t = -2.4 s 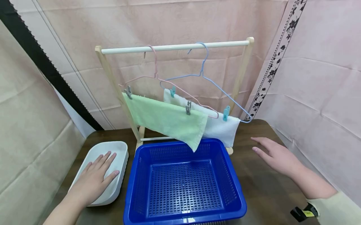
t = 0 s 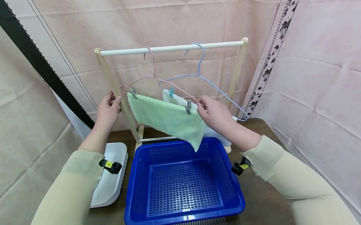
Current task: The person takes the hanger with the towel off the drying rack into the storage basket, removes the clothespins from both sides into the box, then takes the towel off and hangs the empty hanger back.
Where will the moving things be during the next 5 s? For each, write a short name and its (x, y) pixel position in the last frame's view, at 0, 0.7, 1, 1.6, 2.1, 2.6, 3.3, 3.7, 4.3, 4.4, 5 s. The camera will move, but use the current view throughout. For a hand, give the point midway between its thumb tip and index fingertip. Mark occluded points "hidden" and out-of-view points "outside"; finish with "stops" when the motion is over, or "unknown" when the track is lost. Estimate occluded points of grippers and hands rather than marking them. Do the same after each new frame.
pink wire hanger: (156, 78) (157, 77) (158, 69) (169, 76) (182, 87) (184, 97) (181, 100) (180, 104) (174, 109) (174, 110) (174, 106)
light green towel: (168, 118) (172, 118) (170, 115) (183, 122) (193, 131) (192, 139) (190, 141) (188, 144) stops
gray clothespin: (134, 93) (136, 94) (133, 88) (142, 95) (147, 107) (146, 116) (143, 119) (142, 123) (137, 131) (137, 132) (133, 131)
gray clothespin: (188, 108) (192, 105) (194, 101) (208, 107) (222, 119) (224, 126) (220, 128) (220, 130) (216, 132) stops
left hand: (115, 91) (116, 91) (116, 91) (116, 91) (116, 91) (116, 91) (112, 97) (128, 122) (137, 130) (136, 129) (131, 132)
right hand: (197, 105) (201, 100) (204, 97) (219, 103) (236, 115) (238, 123) (234, 124) (233, 126) (228, 128) stops

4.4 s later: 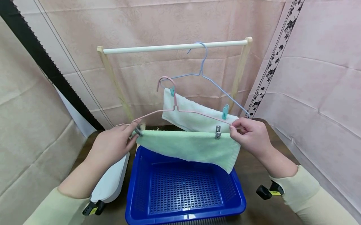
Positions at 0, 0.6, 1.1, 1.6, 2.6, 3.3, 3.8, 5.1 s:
pink wire hanger: (176, 109) (177, 106) (178, 103) (179, 103) (178, 107) (178, 105) (178, 106) (181, 102)
gray clothespin: (139, 131) (134, 130) (133, 126) (133, 129) (135, 134) (132, 131) (132, 131) (125, 129)
left hand: (138, 129) (133, 131) (131, 127) (132, 132) (136, 135) (132, 132) (130, 131) (120, 128)

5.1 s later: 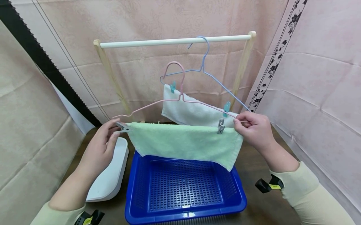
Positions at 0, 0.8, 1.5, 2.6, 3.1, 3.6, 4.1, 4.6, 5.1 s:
pink wire hanger: (182, 99) (183, 100) (182, 103) (180, 105) (178, 107) stops
gray clothespin: (124, 128) (103, 130) (101, 140) hidden hidden hidden (103, 158) stops
left hand: (118, 126) (103, 129) (102, 141) (105, 153) unknown

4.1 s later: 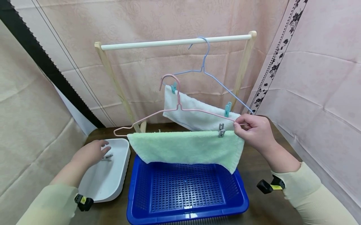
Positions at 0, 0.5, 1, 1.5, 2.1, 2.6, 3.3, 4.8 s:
light green towel: (187, 148) (188, 148) (188, 148) (186, 149) (188, 155) (194, 160) (197, 160) (196, 157)
gray clothespin: (222, 130) (222, 131) (222, 130) (220, 131) (218, 130) (216, 131) (217, 131) (212, 133)
left hand: (109, 146) (112, 150) (125, 151) (164, 148) (200, 136) (213, 132) (219, 133) (212, 133)

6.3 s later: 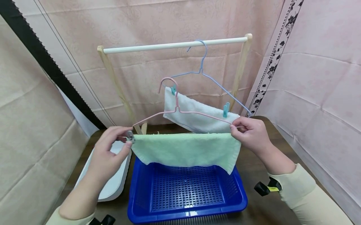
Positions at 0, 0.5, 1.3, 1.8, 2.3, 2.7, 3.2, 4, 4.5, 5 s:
gray clothespin: (130, 136) (100, 148) (103, 158) (109, 161) (107, 163) (104, 165) (102, 167) stops
left hand: (131, 136) (108, 145) (107, 163) (106, 169) unknown

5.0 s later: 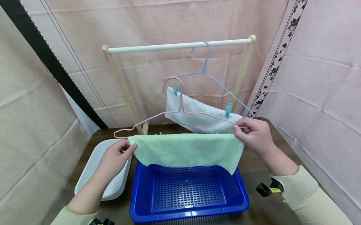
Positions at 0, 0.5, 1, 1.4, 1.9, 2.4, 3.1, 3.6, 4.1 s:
left hand: (134, 148) (136, 149) (139, 149) (142, 154) (146, 158) (148, 161) (152, 167) (153, 162) (142, 141)

